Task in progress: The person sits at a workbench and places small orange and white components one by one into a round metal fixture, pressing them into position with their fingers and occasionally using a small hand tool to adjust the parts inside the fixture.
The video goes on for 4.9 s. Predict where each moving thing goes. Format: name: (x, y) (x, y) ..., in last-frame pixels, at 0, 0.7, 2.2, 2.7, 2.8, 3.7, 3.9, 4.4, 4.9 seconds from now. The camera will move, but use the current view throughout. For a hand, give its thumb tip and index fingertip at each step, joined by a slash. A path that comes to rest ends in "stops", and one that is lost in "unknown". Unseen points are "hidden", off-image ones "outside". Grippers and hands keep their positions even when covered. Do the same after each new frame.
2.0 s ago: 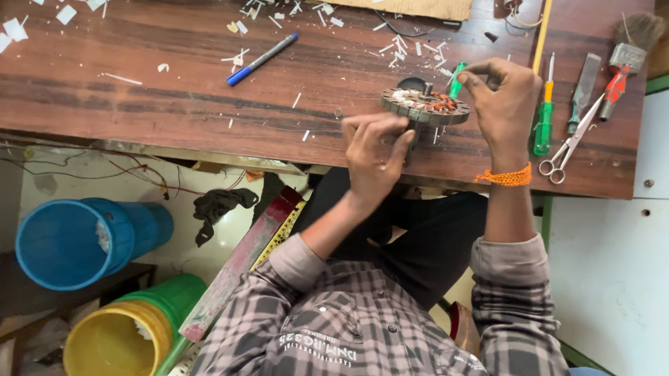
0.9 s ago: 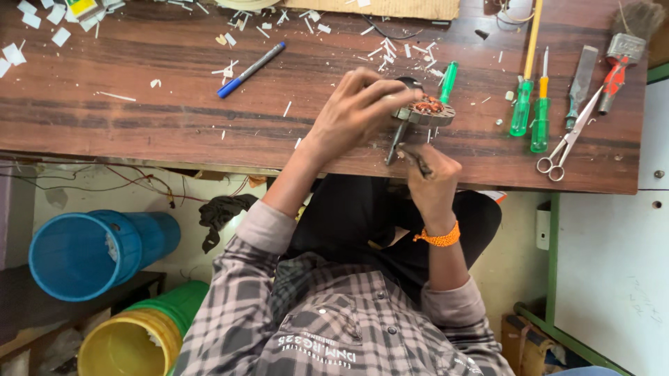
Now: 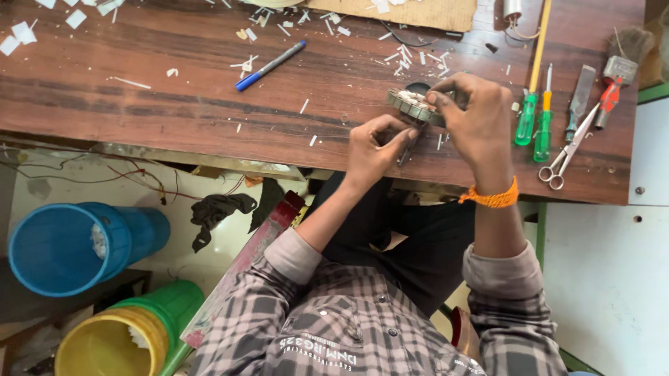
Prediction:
round metal stator with copper windings and shaft: (424, 108) (436, 115) (425, 114) (416, 114) (417, 114) (428, 121) (433, 123) (424, 118) (415, 118)
small dark wire-winding tool: (458, 98) (513, 100) (432, 175) (455, 112) (451, 104) (518, 119) (497, 144) (422, 174) (446, 118)
left hand: (412, 131)/(408, 131) (426, 131)/(445, 100) (401, 149)/(415, 140) (404, 137)/(400, 133) (405, 134)/(402, 136) (424, 136)/(438, 95) (423, 137)/(434, 86) (403, 154)/(421, 146) (404, 142)/(402, 135)
right hand: (431, 93)/(435, 87) (484, 91)/(485, 91) (415, 163)/(419, 160) (431, 106)/(433, 99) (427, 100)/(429, 96) (495, 117)/(489, 112) (472, 141)/(466, 135) (411, 165)/(411, 162) (425, 110)/(426, 103)

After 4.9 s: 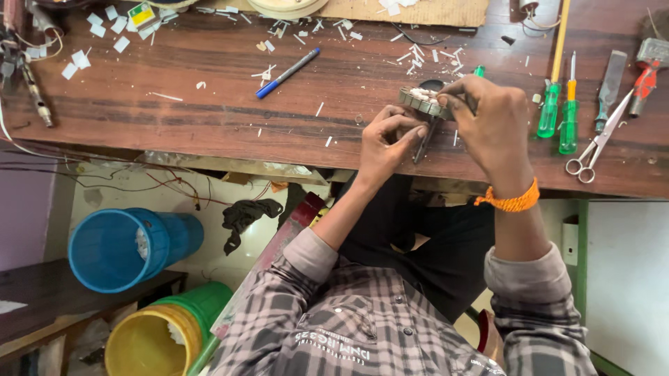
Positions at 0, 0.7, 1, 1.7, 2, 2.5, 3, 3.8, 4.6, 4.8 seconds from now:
round metal stator with copper windings and shaft: (435, 104) (443, 105) (450, 106) (447, 108) (442, 111) (438, 108) (441, 109) (453, 108) (445, 109) (442, 110)
small dark wire-winding tool: (467, 101) (509, 85) (535, 93) (445, 161) (461, 179) (463, 110) (483, 84) (521, 136) (469, 180) (473, 135)
left hand: (423, 131)/(422, 124) (429, 122)/(422, 116) (440, 120)/(453, 73) (422, 133)/(448, 121) (420, 151)/(439, 142) (420, 135)/(419, 132) (430, 126)/(429, 131) (437, 122)/(445, 66) (422, 148)/(433, 138) (430, 143)/(428, 136)
right hand: (444, 94)/(445, 87) (485, 83)/(488, 81) (506, 88)/(506, 84) (433, 154)/(429, 149) (444, 174)/(440, 165) (439, 104)/(445, 97) (459, 85)/(460, 80) (491, 139)/(490, 132) (449, 172)/(450, 163) (450, 126)/(455, 123)

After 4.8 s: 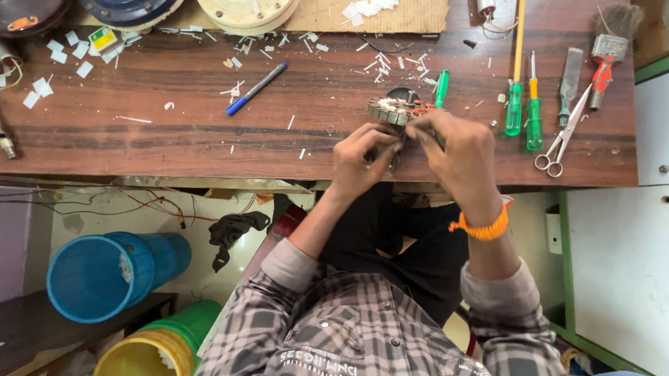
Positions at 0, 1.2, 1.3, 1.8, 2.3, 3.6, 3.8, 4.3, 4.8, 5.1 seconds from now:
round metal stator with copper windings and shaft: (405, 113) (418, 108) (418, 108) (421, 112) (412, 117) (408, 119) (413, 119) (419, 122) stops
small dark wire-winding tool: (435, 136) (472, 124) (453, 143) (416, 151) (434, 179) (434, 99) (453, 85) (504, 91) (434, 174) (418, 175)
left hand: (396, 146)/(393, 140) (403, 124)/(408, 72) (402, 126)/(405, 71) (399, 131)/(419, 96) (393, 158)/(401, 142) (397, 139)/(400, 138) (401, 132)/(400, 135) (413, 135)/(425, 96) (413, 133)/(425, 106) (403, 148)/(427, 139)
right hand: (412, 129)/(417, 125) (445, 126)/(445, 123) (429, 141)/(430, 134) (403, 144)/(402, 139) (415, 170)/(416, 163) (415, 101)/(415, 96) (434, 86)/(436, 80) (482, 90)/(484, 93) (417, 171)/(418, 165) (405, 171)/(407, 167)

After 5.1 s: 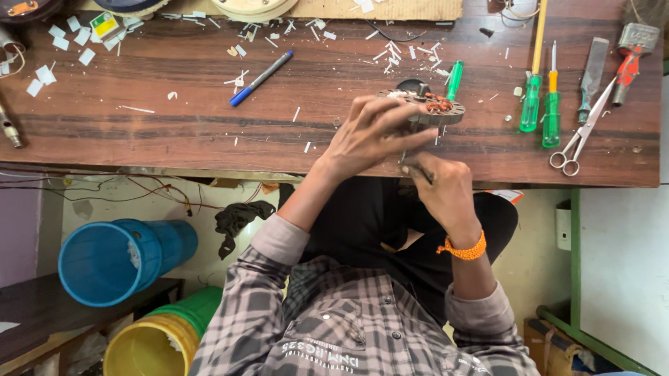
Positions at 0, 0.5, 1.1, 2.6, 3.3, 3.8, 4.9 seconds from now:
small dark wire-winding tool: (421, 170) (456, 142) (466, 78) (443, 181) (462, 77) (511, 116) (472, 163)
left hand: (405, 141)/(431, 132) (404, 149)/(404, 139) (408, 122)/(407, 126) (397, 148)/(406, 138) (405, 127)/(404, 128) (415, 126)/(429, 94) (407, 149)/(405, 139)
right hand: (407, 166)/(409, 162) (430, 136)/(438, 130) (443, 79)/(449, 75) (420, 174)/(421, 168) (440, 78)/(444, 73) (478, 112)/(481, 112) (442, 154)/(449, 148)

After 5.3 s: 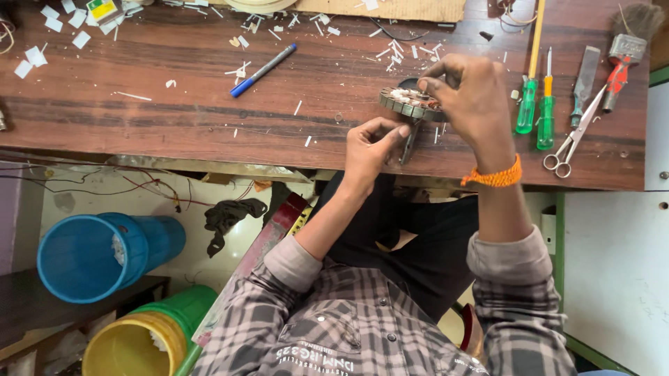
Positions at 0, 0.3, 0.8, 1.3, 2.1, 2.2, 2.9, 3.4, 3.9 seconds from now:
round metal stator with copper windings and shaft: (419, 106) (423, 105) (435, 105) (436, 106) (431, 108) (429, 109) (420, 110) (423, 109) (433, 112)
small dark wire-winding tool: (448, 80) (480, 79) (530, 117) (441, 167) (422, 179) (423, 187) (454, 123) (468, 75) (535, 105)
left hand: (405, 129)/(404, 134) (415, 118)/(414, 118) (424, 123)/(440, 79) (422, 120)/(436, 80) (396, 130)/(439, 125) (403, 138)/(436, 130) (407, 135)/(400, 131) (411, 123)/(410, 121) (420, 131)/(430, 96)
right hand: (423, 81)/(427, 75) (455, 77)/(459, 72) (495, 118)/(497, 112) (424, 162)/(425, 156) (411, 174)/(409, 168) (408, 180)/(409, 174) (433, 114)/(436, 107) (445, 77)/(450, 71) (503, 104)/(504, 100)

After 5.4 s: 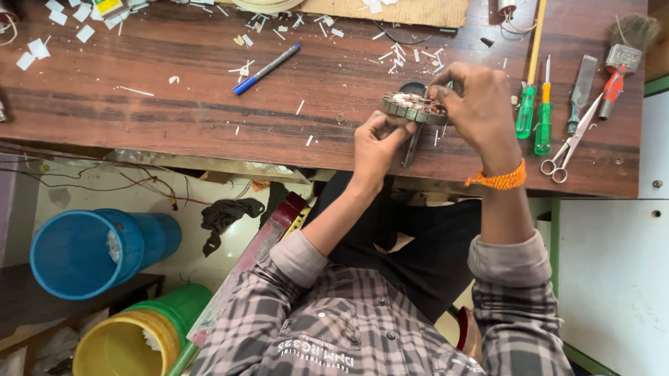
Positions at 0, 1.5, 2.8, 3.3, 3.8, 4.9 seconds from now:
round metal stator with copper windings and shaft: (422, 110) (428, 112) (428, 109) (444, 112) (438, 110) (412, 105)
small dark wire-winding tool: (455, 90) (434, 164) (505, 94) (501, 134) (440, 161) (407, 167)
left hand: (411, 126)/(409, 127) (407, 146)/(418, 136) (421, 122)/(419, 125) (429, 127)/(445, 92) (421, 126)/(442, 85) (383, 132)/(420, 128)
right hand: (436, 90)/(438, 86) (422, 154)/(425, 150) (480, 91)/(481, 84) (472, 129)/(471, 122) (436, 153)/(431, 146) (399, 156)/(396, 149)

